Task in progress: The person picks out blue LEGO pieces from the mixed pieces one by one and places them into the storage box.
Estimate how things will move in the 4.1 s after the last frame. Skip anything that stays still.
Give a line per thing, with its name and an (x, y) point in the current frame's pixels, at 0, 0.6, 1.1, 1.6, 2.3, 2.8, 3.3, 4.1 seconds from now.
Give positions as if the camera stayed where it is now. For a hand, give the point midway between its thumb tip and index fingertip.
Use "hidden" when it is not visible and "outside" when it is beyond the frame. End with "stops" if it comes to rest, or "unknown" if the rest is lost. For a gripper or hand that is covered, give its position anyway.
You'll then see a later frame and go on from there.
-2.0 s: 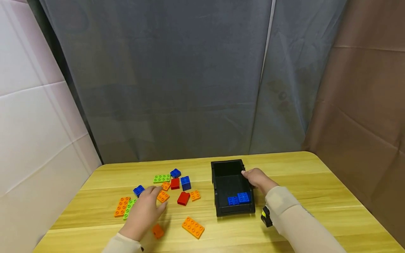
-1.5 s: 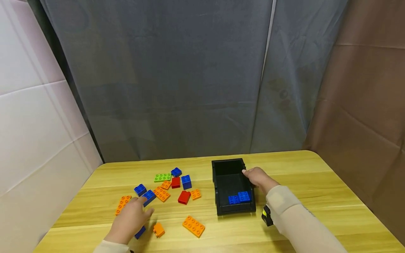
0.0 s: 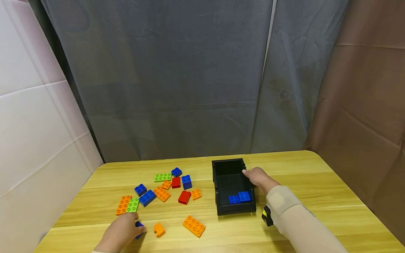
low blue LEGO brick: (139, 229) (139, 229) (138, 228) (137, 222) (145, 217) (151, 215) (162, 208) (193, 195)
left hand: (136, 226) (135, 228) (134, 229) (134, 224) (141, 216) (147, 218) (158, 209) (188, 196)

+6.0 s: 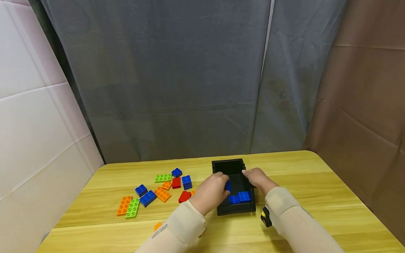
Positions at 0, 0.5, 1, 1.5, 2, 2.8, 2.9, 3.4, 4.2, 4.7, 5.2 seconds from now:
left hand: (220, 186) (221, 189) (221, 191) (221, 192) (221, 193) (221, 195) stops

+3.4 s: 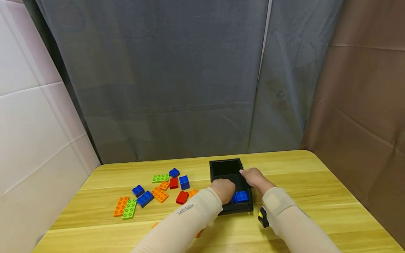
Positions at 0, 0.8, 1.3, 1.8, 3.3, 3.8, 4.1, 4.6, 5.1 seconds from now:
left hand: (220, 194) (220, 194) (220, 195) (220, 196) (224, 195) (227, 180) (224, 173) (213, 166) (196, 165)

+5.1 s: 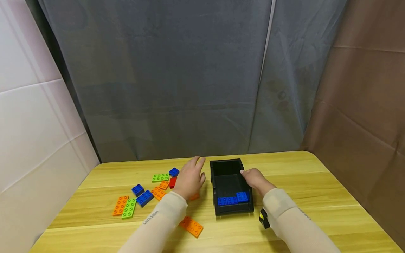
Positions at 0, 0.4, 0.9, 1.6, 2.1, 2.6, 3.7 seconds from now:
left hand: (196, 164) (189, 164) (185, 168) (183, 172) (181, 180) stops

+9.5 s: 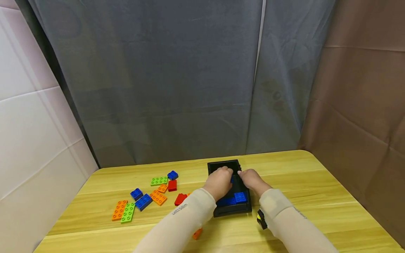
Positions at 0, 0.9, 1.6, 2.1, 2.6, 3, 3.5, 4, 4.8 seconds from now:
tall square blue LEGO brick: (231, 180) (238, 184) (240, 187) stops
left hand: (222, 179) (229, 184) (231, 189) (232, 188) (232, 189) (231, 190) (231, 187) (223, 179) (194, 176)

